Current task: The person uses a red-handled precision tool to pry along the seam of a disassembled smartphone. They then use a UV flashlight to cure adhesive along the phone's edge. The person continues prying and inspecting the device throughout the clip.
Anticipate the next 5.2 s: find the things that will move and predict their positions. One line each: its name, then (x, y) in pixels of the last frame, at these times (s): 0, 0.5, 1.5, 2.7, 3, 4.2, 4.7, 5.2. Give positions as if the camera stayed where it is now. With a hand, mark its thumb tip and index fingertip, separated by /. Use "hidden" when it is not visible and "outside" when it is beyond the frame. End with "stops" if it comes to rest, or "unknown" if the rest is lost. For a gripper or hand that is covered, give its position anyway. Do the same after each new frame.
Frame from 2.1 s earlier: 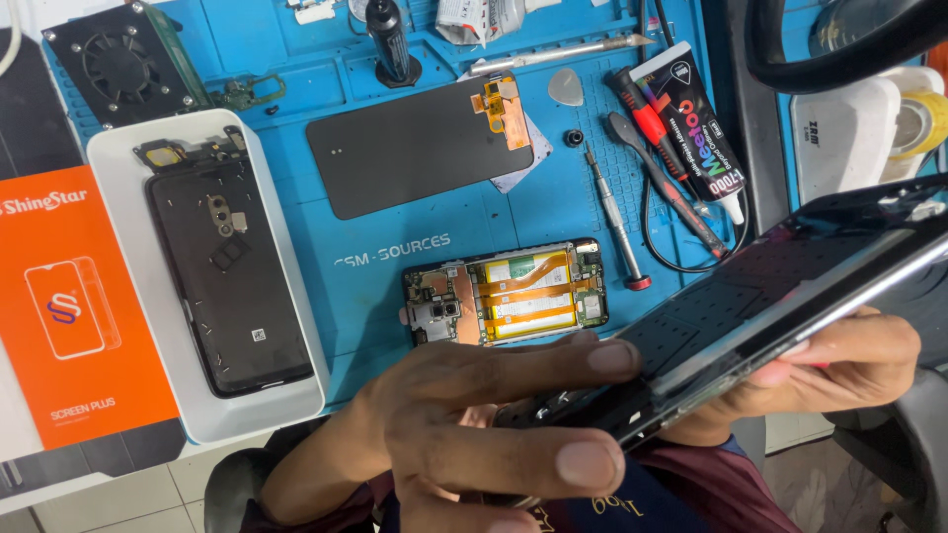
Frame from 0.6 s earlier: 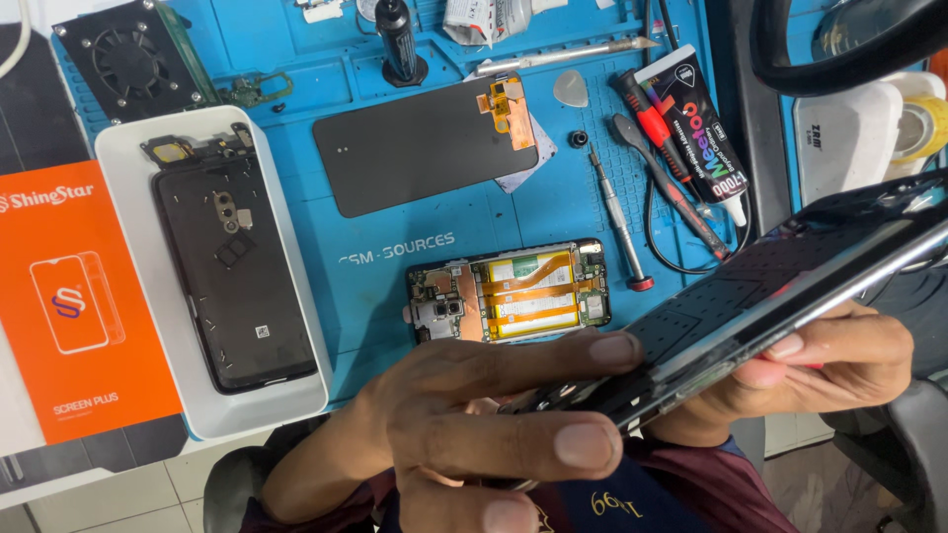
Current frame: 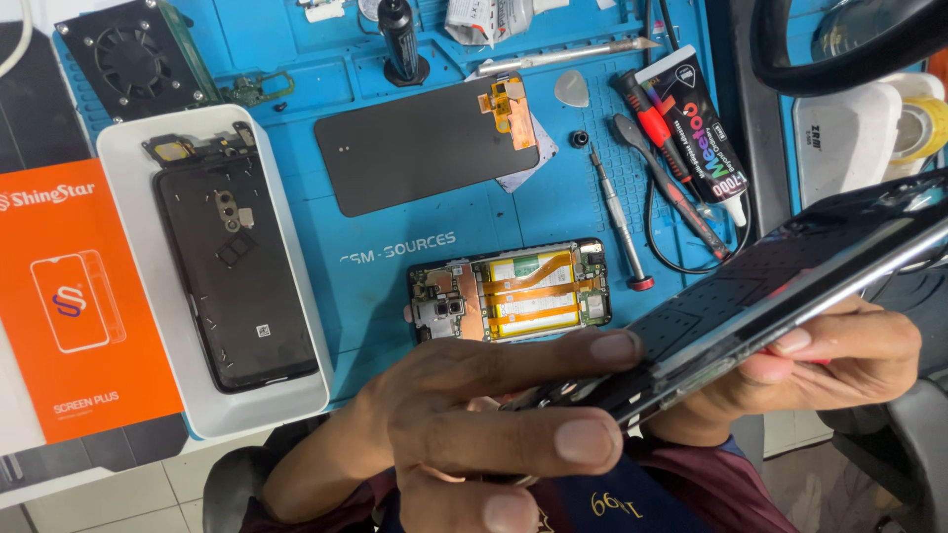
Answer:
black smartphone frame: (726, 311) (708, 281) (665, 247) (675, 248) (671, 249) (676, 250) stops
thin red-handled needle tool: (807, 360) (797, 366) (770, 355) (707, 361) (702, 361) (706, 360) (710, 360) (723, 360)
left hand: (536, 471)/(516, 484) (565, 387)/(443, 371) (545, 373)/(415, 236) (552, 371)/(455, 253) (556, 372)/(457, 255) (558, 372)/(458, 266) stops
right hand: (749, 348)/(804, 329) (837, 384)/(857, 345) (804, 371)/(820, 342) (701, 366)/(744, 340) (696, 363)/(742, 340) (704, 366)/(744, 339) (704, 365)/(748, 337) (722, 369)/(760, 340)

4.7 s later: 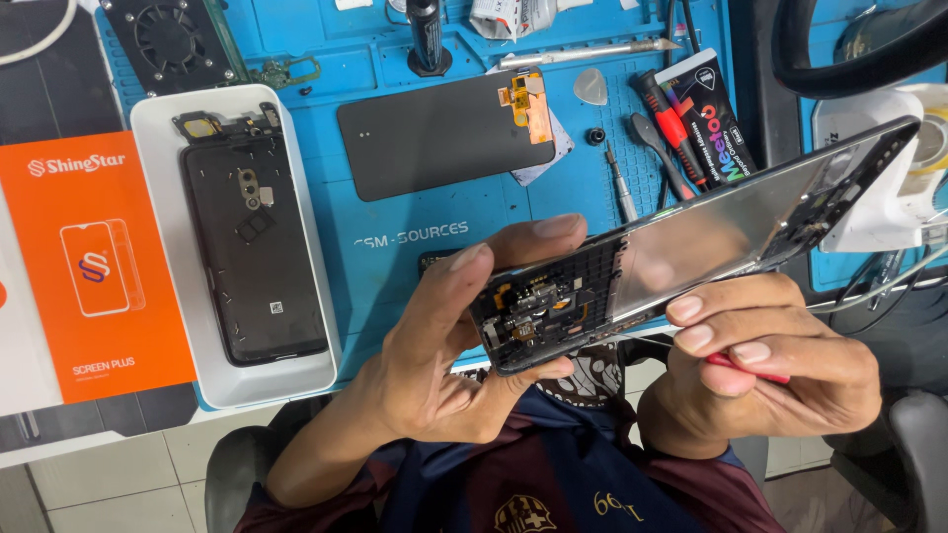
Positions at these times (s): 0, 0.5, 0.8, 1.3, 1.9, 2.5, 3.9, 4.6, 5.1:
black smartphone frame: (693, 244) (693, 248) (697, 256) (706, 258) (702, 257) (699, 255) (587, 185) (511, 387) (566, 422)
thin red-handled needle tool: (721, 360) (734, 362) (788, 393) (725, 370) (721, 365) (718, 365) hidden outside (712, 472)
left hand: (574, 366)/(489, 244) (571, 368)/(487, 242) (567, 368)/(481, 221) (569, 367)/(496, 261) (573, 368)/(497, 265) (571, 369)/(495, 268) (526, 310)/(385, 197) (487, 433)/(286, 472) (474, 495)/(306, 427)
right hand: (716, 362)/(760, 340) (734, 369)/(771, 345) (815, 410)/(831, 378) (721, 372)/(780, 348) (721, 375)/(767, 349) (717, 376)/(761, 347) outside outside (715, 524)/(777, 492)

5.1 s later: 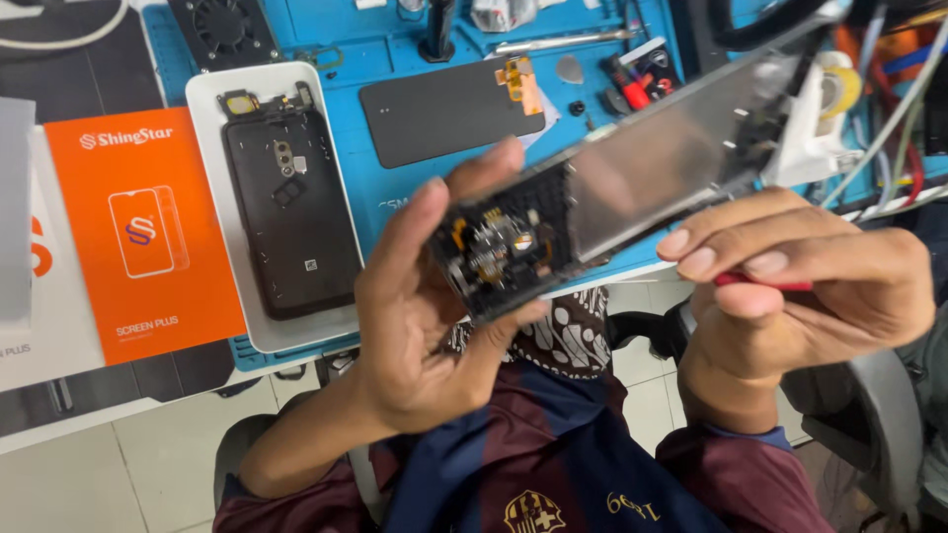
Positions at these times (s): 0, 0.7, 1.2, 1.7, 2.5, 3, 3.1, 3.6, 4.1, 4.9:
black smartphone frame: (630, 175) (455, 76) (568, 81) (773, 112) (765, 157) (770, 168) (774, 175) (807, 209) (812, 204) (815, 181)
thin red-handled needle tool: (729, 280) (616, 151) (571, 109) stops
silver UV flashlight: outside outside outside outside (888, 220) (898, 199) (904, 201) (912, 208) (908, 215) (893, 228)
left hand: (545, 308)/(440, 181) (474, 189)/(320, 121) (557, 213)/(450, 161) (708, 262)/(665, 220) (754, 290)/(797, 352) (729, 275)/(806, 356) (731, 270)/(812, 362) (746, 309)/(812, 392) (756, 300)/(808, 376) (749, 338)/(814, 327)
right hand: (741, 284)/(782, 256) (619, 153)/(632, 142) (697, 131)/(743, 106) outside outside (941, 242)/outside outside (867, 277)/outside outside (935, 294)/outside

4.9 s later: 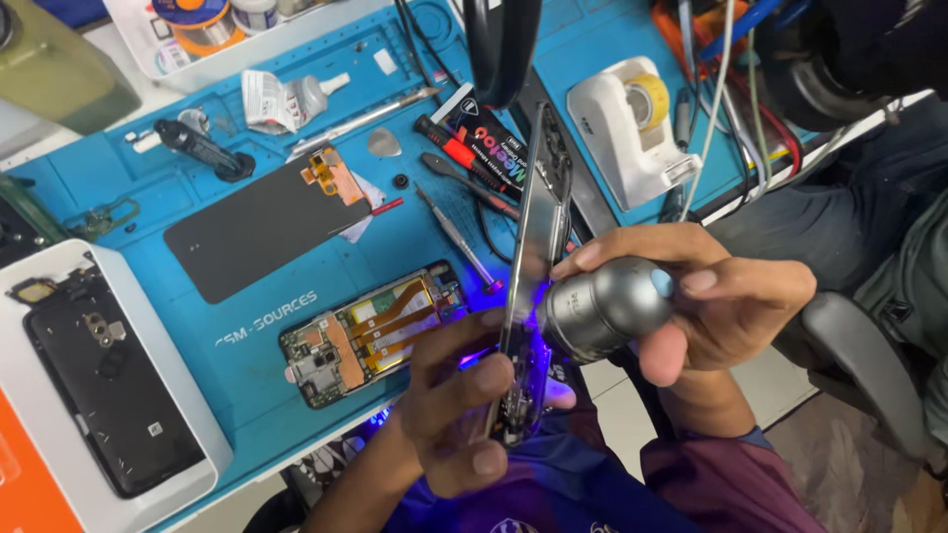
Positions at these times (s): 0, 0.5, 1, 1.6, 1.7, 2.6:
black smartphone frame: (533, 274) (531, 253) (519, 243) (522, 234) (526, 231) (537, 247)
silver UV flashlight: (607, 306) (608, 305) (599, 305) (642, 287) (642, 287) (725, 260)
left hand: (532, 434)/(507, 456) (526, 402)/(510, 328) (529, 385)/(485, 347) (508, 388)/(497, 335) (514, 382)/(502, 358) (546, 379)/(495, 403)
right hand: (663, 364)/(705, 267) (652, 360)/(714, 266) (624, 364)/(709, 256) (676, 345)/(734, 236) (674, 344)/(738, 237) (766, 312)/(858, 199)

